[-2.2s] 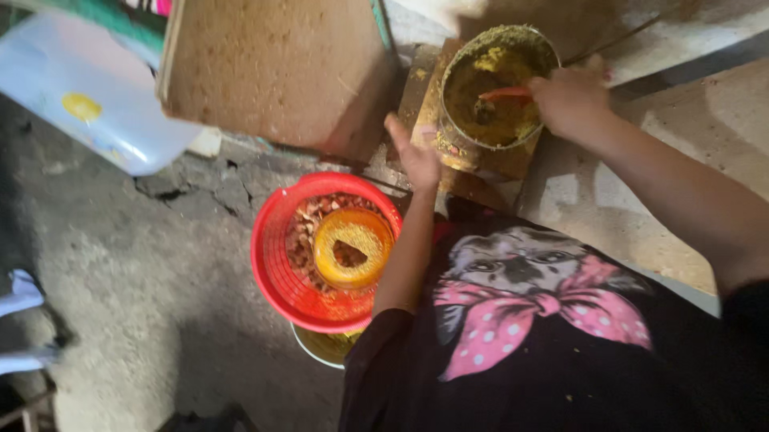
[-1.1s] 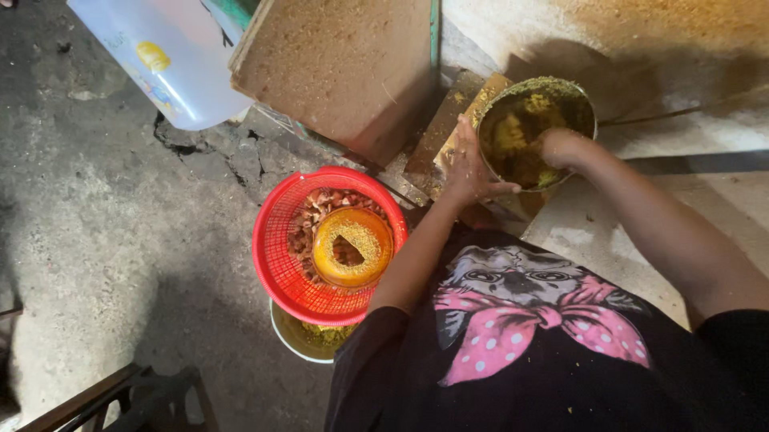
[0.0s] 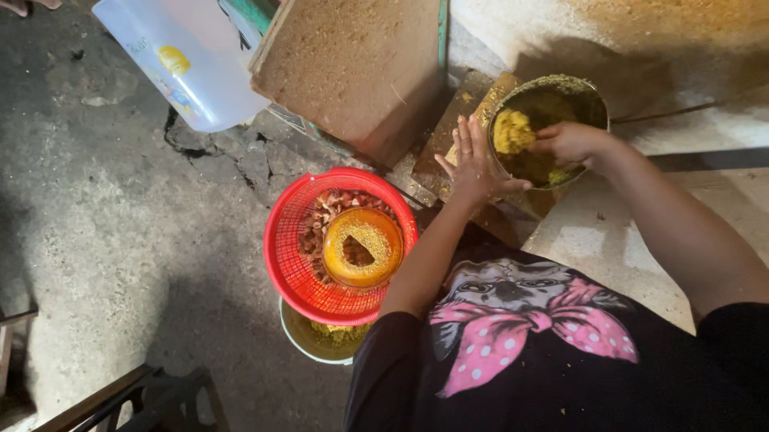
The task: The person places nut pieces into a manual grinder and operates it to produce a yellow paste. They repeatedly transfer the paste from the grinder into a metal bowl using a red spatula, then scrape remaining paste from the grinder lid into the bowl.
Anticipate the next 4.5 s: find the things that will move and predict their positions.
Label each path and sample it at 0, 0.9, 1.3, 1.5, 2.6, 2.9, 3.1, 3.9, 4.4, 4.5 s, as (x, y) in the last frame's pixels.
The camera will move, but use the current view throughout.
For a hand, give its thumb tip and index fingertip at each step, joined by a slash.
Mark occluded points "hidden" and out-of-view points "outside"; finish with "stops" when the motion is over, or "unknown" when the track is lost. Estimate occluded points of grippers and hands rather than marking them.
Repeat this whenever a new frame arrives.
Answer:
red plastic spatula: (577, 116) (509, 149) (328, 264) (291, 284) (652, 123) (582, 133) (570, 132) (590, 112) (593, 142) (588, 145)
left hand: (528, 190)/(469, 116) (455, 198)/(432, 174) (291, 314)/(295, 301) (271, 344)/(273, 332) (458, 176)/(419, 152) (588, 182)/(541, 113) (589, 179)/(546, 104) (586, 178)/(543, 108) (554, 201)/(497, 144) (538, 205)/(475, 151)
right hand: (537, 149)/(528, 148) (516, 166)/(515, 168) (349, 270)/(331, 256) (319, 288)/(296, 270) (640, 145)/(632, 134) (583, 128)/(583, 134) (567, 119)/(566, 121) (582, 113)/(593, 122) (585, 145)/(590, 148) (580, 149)/(587, 153)

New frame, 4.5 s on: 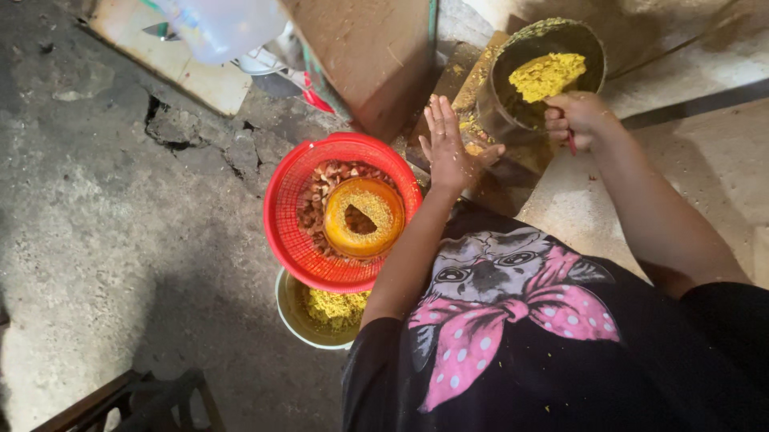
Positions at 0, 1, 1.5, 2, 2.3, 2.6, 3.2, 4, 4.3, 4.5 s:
red plastic spatula: (555, 96) (271, 255) (379, 208) (595, 88) (594, 98) (580, 100) (535, 150) (535, 117) (495, 145) (486, 148)
left hand: (505, 151)/(441, 97) (286, 312)/(256, 335) (324, 225)/(285, 226) (500, 172)/(444, 111) (552, 178)/(508, 100) (547, 176)/(504, 103) (541, 177)/(497, 104) (530, 174)/(484, 100) stops
right hand: (548, 100)/(554, 104) (297, 260)/(270, 239) (396, 220)/(388, 215) (610, 112)/(601, 89) (576, 110)/(577, 99) (554, 124)/(556, 116) (534, 150)/(535, 155) (535, 124)/(533, 128) (499, 131)/(496, 133) (485, 130)/(483, 132)

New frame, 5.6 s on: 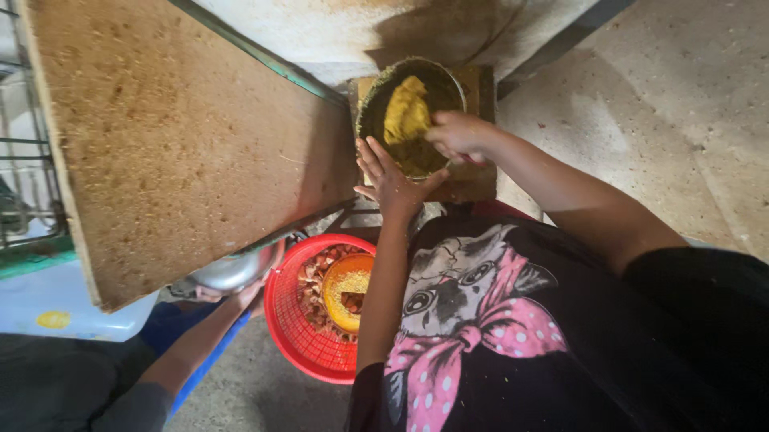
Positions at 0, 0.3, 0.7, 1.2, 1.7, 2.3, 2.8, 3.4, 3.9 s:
red plastic spatula: (427, 122) (440, 131) (437, 119) (438, 118) (442, 114) (438, 112) (420, 146) (332, 393) (414, 252)
left hand: (448, 176)/(367, 141) (446, 174)/(367, 136) (445, 173)/(371, 132) (447, 173)/(373, 131) (446, 172)/(384, 133) (420, 223)/(382, 206) (338, 387)/(341, 380) outside/(341, 429) (303, 376)/(304, 354)
right hand: (426, 139)/(427, 139) (440, 144)/(440, 143) (438, 137)/(439, 132) (439, 136)/(440, 134) (443, 131)/(441, 129) (444, 124)/(443, 122) (422, 159)/(419, 154) (354, 387)/(321, 377) (429, 268)/(422, 261)

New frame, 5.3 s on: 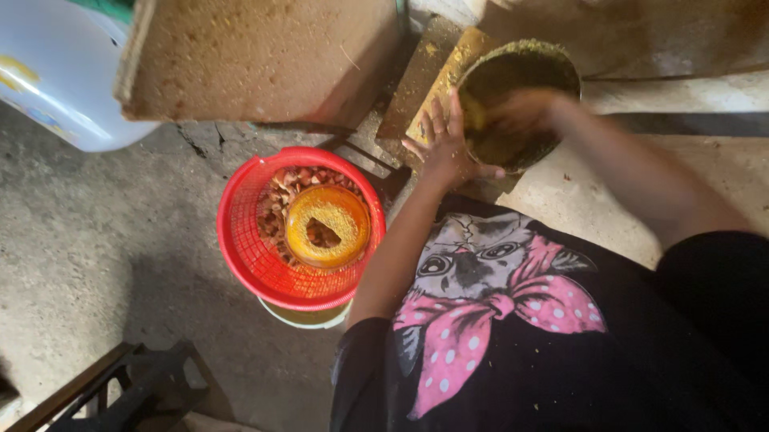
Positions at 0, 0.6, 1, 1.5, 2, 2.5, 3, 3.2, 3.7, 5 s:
red plastic spatula: (493, 115) (520, 115) (507, 123) (492, 133) (491, 99) (524, 76) (441, 112) (369, 196) (288, 287) (583, 54)
left hand: (502, 177)/(450, 88) (502, 177)/(451, 88) (503, 176)/(450, 87) (503, 172)/(445, 84) (510, 160)/(436, 83) (415, 186)/(354, 163) (302, 284)/(269, 308) (290, 303)/(268, 319) (280, 321)/(259, 325) (530, 160)/(511, 94)
right hand: (489, 113)/(487, 119) (515, 127)/(520, 129) (498, 148)/(504, 151) (461, 140)/(465, 146) (473, 108)/(478, 116) (515, 88)/(531, 95) (439, 134)/(447, 134) (377, 212)/(371, 210) (307, 295)/(291, 276) (604, 75)/(600, 48)

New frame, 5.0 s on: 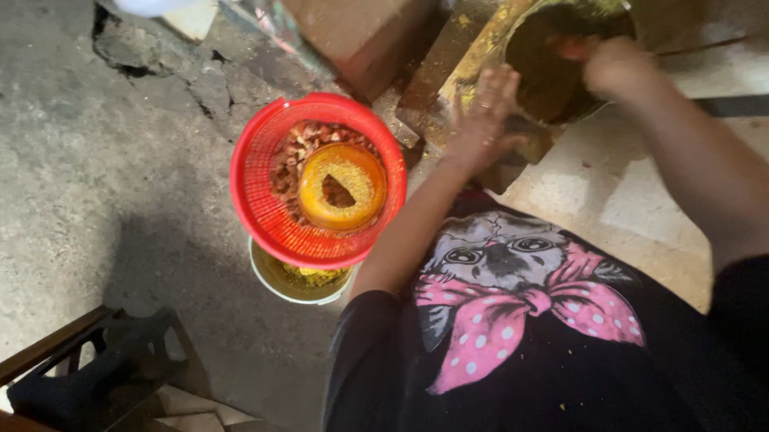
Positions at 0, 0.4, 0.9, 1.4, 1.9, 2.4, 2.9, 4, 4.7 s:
red plastic spatula: (579, 50) (594, 59) (598, 69) (559, 76) (521, 83) (549, 78) hidden (581, 63) (277, 256)
left hand: (521, 142)/(508, 72) (541, 126)/(528, 56) (538, 138)/(502, 43) (537, 137)/(502, 42) (537, 134)/(502, 38) (533, 132)/(500, 36) (534, 131)/(500, 32) (363, 197)/(309, 210) (271, 294)/(284, 274)
right hand: (597, 72)/(596, 46) (571, 81)/(574, 79) (563, 91)/(566, 88) (516, 114)/(514, 120) (517, 79)/(512, 91) (535, 62)/(533, 67) (499, 73)/(497, 76) (564, 80)/(577, 89) (303, 264)/(273, 247)

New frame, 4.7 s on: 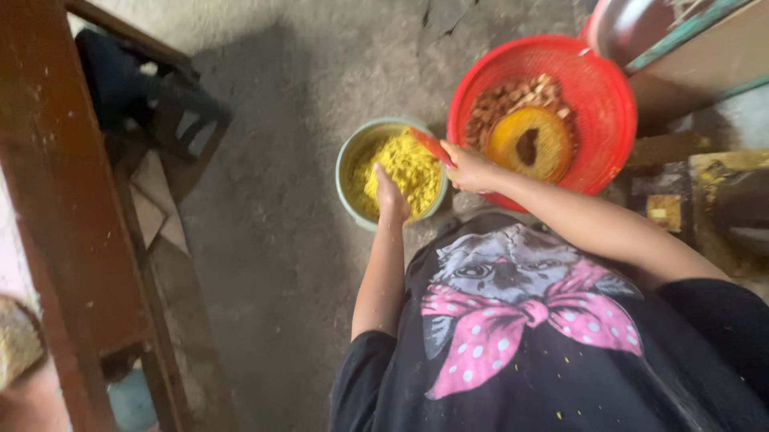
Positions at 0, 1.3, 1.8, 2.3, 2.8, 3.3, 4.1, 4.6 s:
red plastic spatula: (436, 149) outside (679, 276) (671, 272) (663, 268) (765, 286) (767, 261) (768, 242)
left hand: (377, 168)/(390, 169) (660, 183)/(654, 128) (692, 311)/(706, 217) (677, 311)/(694, 221) (689, 310)/(711, 216) (704, 305)/(722, 212) (710, 289)/(734, 203) (572, 159)/(543, 120)
right hand: (447, 174)/(438, 141) outside (686, 264)/(683, 264) (645, 252)/(643, 248) (683, 286)/(670, 259) (712, 282)/(714, 280) (679, 221)/(672, 220) (743, 243)/(742, 246)

